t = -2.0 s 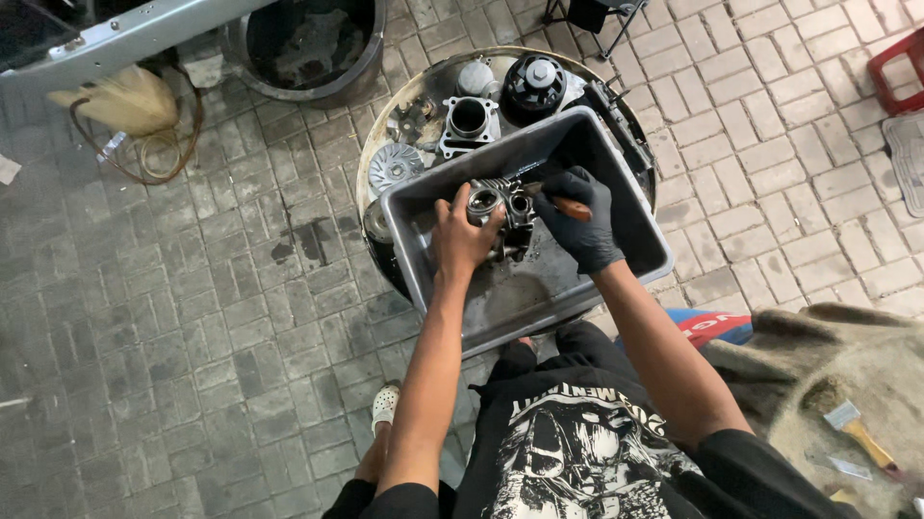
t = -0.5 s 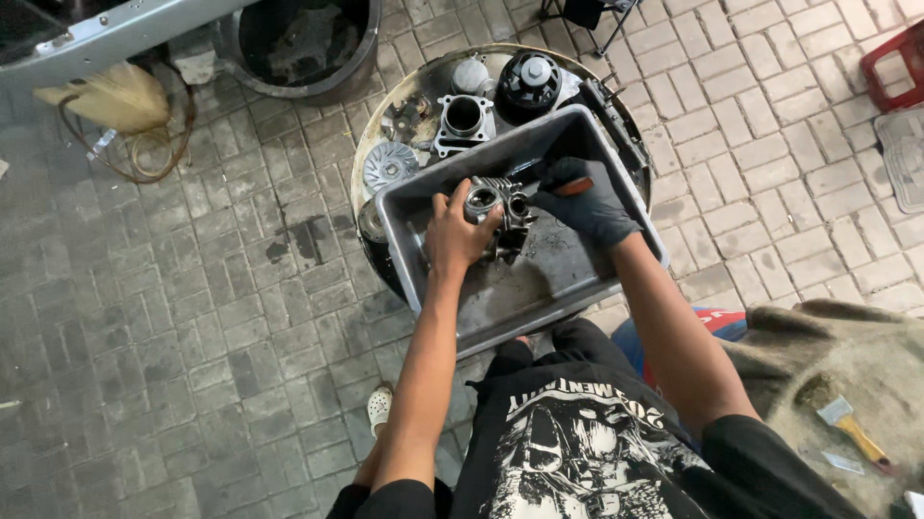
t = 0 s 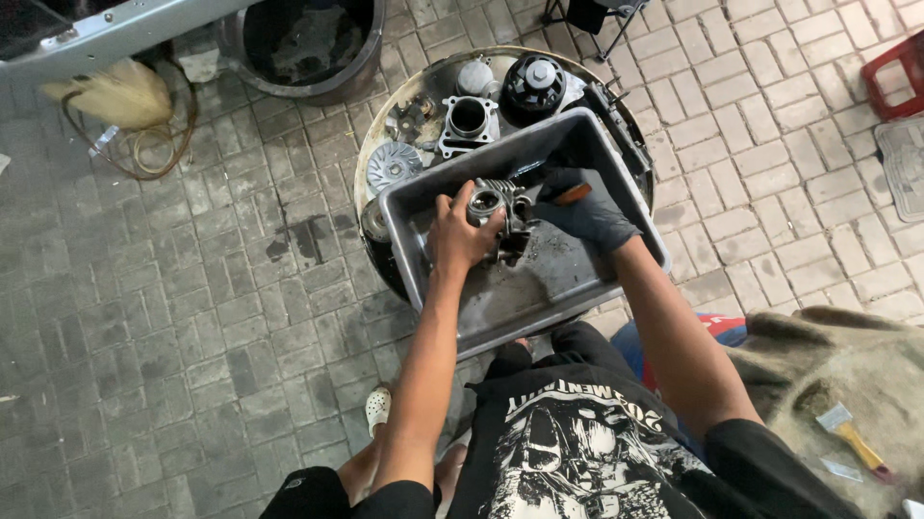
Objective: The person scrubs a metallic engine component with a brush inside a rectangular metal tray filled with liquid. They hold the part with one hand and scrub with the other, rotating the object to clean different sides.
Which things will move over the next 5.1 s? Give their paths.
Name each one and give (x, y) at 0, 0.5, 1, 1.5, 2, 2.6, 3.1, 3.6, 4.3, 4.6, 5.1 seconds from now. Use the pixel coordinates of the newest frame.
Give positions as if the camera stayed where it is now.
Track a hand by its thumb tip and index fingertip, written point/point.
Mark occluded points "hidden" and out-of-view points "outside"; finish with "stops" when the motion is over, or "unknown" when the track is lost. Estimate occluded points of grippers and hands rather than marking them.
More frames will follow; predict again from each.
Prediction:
brush with reddish-brown handle: (562, 198) (566, 194) (561, 187) (557, 185) (569, 190) (566, 187) (557, 206) (583, 175) (568, 175) (598, 174) (568, 229)
left hand: (504, 213)/(471, 184) (502, 210)/(471, 184) (506, 209)/(475, 182) (505, 210)/(474, 182) (503, 210)/(473, 184) (502, 209)/(472, 183) (503, 210)/(474, 183) (503, 209)/(474, 182) (493, 208)/(466, 185) (496, 203)/(467, 186) (490, 199)/(459, 190)
right hand: (531, 205)/(539, 194) (529, 196)/(535, 188) (536, 186)/(541, 187) (528, 187)/(537, 181) (538, 188)/(544, 185) (529, 186)/(537, 186) (529, 200)/(535, 196) (548, 166)/(562, 157) (546, 179)/(552, 175) (547, 176)/(558, 173) (533, 210)/(541, 205)

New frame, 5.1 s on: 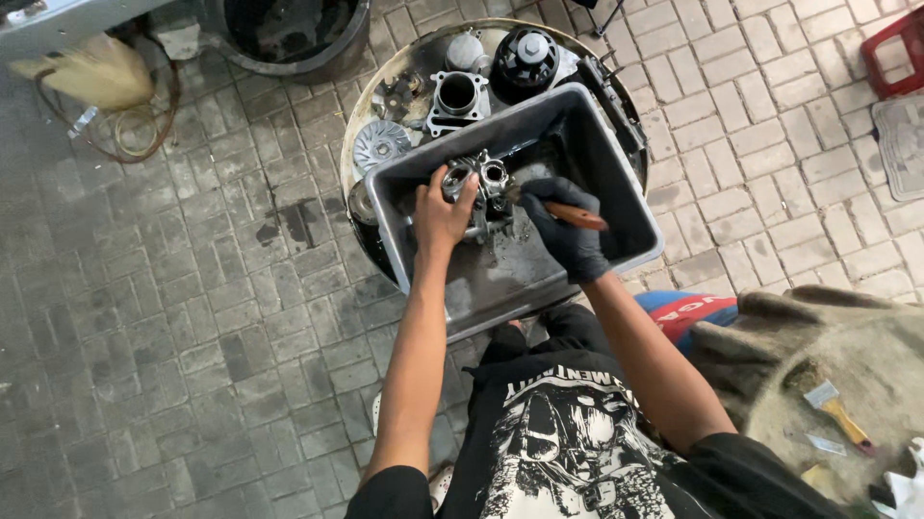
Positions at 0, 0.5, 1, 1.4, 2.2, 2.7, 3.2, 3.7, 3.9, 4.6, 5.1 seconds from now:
brush with reddish-brown handle: (559, 211) (572, 205) (573, 198) (571, 198) (574, 191) (561, 196) (569, 195) (562, 197) (573, 200) (570, 203) (569, 186)
left hand: (479, 179)/(448, 170) (483, 182)/(449, 171) (496, 191)/(453, 177) (493, 205)/(439, 192) (509, 211)/(492, 171) (504, 210)/(491, 171) (505, 212)/(489, 172) (505, 212)/(489, 172) (506, 211)/(490, 173) (504, 212)/(491, 172) (494, 213)/(486, 173)

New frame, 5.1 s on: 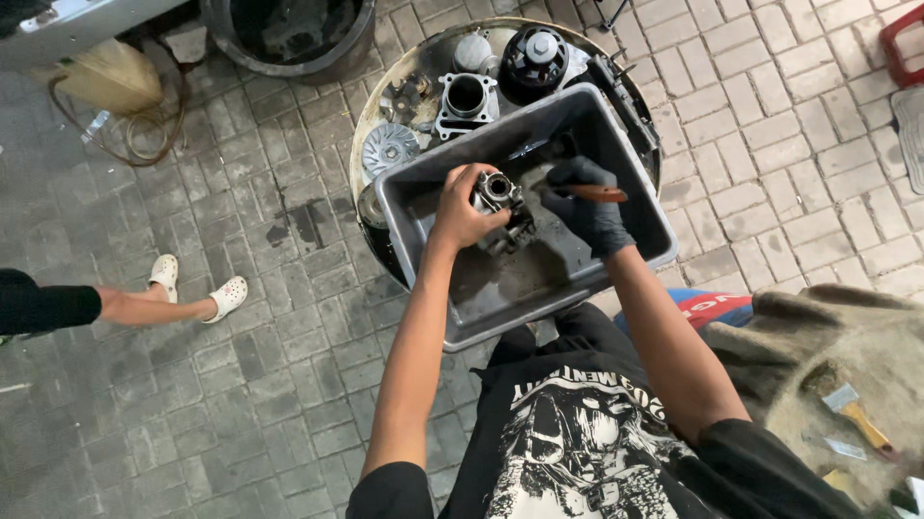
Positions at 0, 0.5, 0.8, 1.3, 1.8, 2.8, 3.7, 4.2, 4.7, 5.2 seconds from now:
brush with reddish-brown handle: (580, 190) (576, 201) (579, 194) (581, 183) (577, 188) (580, 211) (575, 208) (589, 184) (543, 164) (529, 178)
right hand: (536, 193)/(547, 178) (530, 197)/(542, 188) (527, 203)/(539, 186) (534, 196)/(547, 180) (542, 196)/(547, 188) (533, 207)/(541, 188) (536, 206)/(550, 199) (544, 181)/(555, 172) (513, 177)/(525, 165) (505, 189)/(519, 176)

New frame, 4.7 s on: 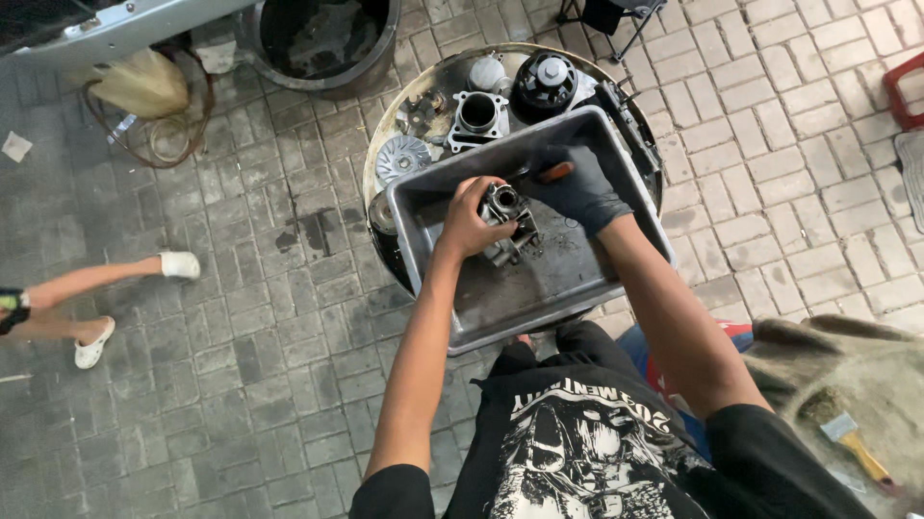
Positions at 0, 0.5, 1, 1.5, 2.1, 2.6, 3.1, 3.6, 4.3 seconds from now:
brush with reddish-brown handle: (547, 176) (534, 188) (530, 181) (534, 186) (535, 185) (581, 179) (606, 192) (585, 193) (589, 166)
right hand: (518, 187)/(530, 176) (511, 198)/(524, 186) (502, 208)/(520, 199) (505, 210)/(510, 195) (508, 200)/(511, 184) (543, 174)/(543, 159) (563, 206)/(568, 208) (566, 194)/(570, 187) (545, 169)/(553, 159)

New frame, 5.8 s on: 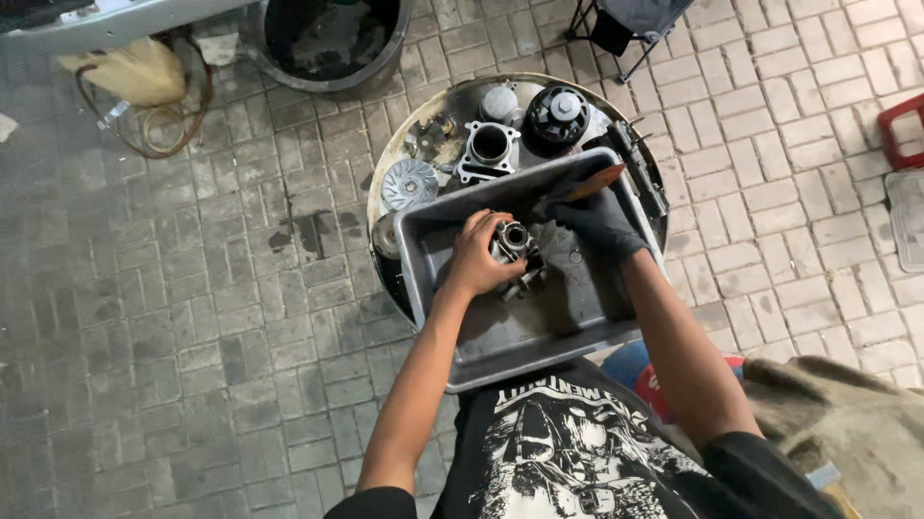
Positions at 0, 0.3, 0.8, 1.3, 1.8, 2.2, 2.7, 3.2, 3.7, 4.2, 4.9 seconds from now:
finned metal cylinder head: (514, 255) (519, 262) (523, 261) (526, 251) (502, 238) (500, 246) stops
brush with reddish-brown handle: (580, 190) (558, 198) (559, 233) (605, 233) (566, 241) (579, 240) (575, 248) (573, 244) (573, 243) (577, 261) (573, 268)
left hand: (526, 263)/(513, 220) (537, 276)/(525, 229) (543, 286)/(536, 237) (542, 282)/(534, 235) (524, 274)/(517, 223) (513, 277)/(512, 230) (520, 286)/(515, 224) stops
right hand: (547, 206)/(557, 206) (537, 240)/(540, 219) (541, 263)/(548, 252) (577, 249)/(570, 233) (541, 249)/(547, 231) (540, 247)/(548, 230) (536, 254)/(540, 241) (536, 251)/(541, 248) (539, 246)/(548, 236) (539, 242)/(537, 251) (535, 251)/(540, 254)

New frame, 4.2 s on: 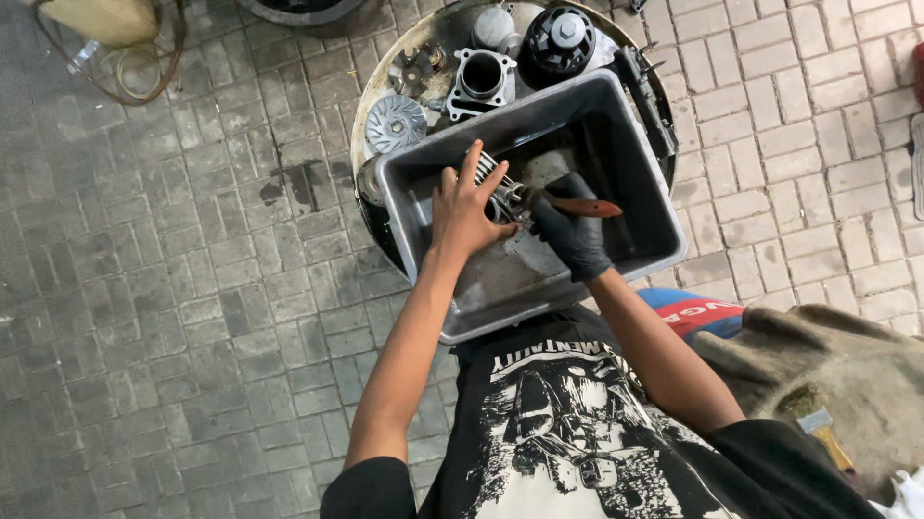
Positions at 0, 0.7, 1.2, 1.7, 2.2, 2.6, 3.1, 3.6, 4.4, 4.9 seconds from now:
brush with reddish-brown handle: (573, 206) (568, 214) (561, 215) (565, 216) (580, 204) (552, 218) (571, 198) (572, 197) (568, 204) (558, 215)
right hand: (532, 185)/(530, 196) (527, 195)/(533, 199) (522, 200)/(528, 197) (520, 197)/(527, 189) (525, 189)/(533, 176) (526, 196)/(535, 179) (527, 195)/(538, 184) (533, 184)/(539, 179) (524, 198)/(532, 200) (525, 191)/(536, 181)

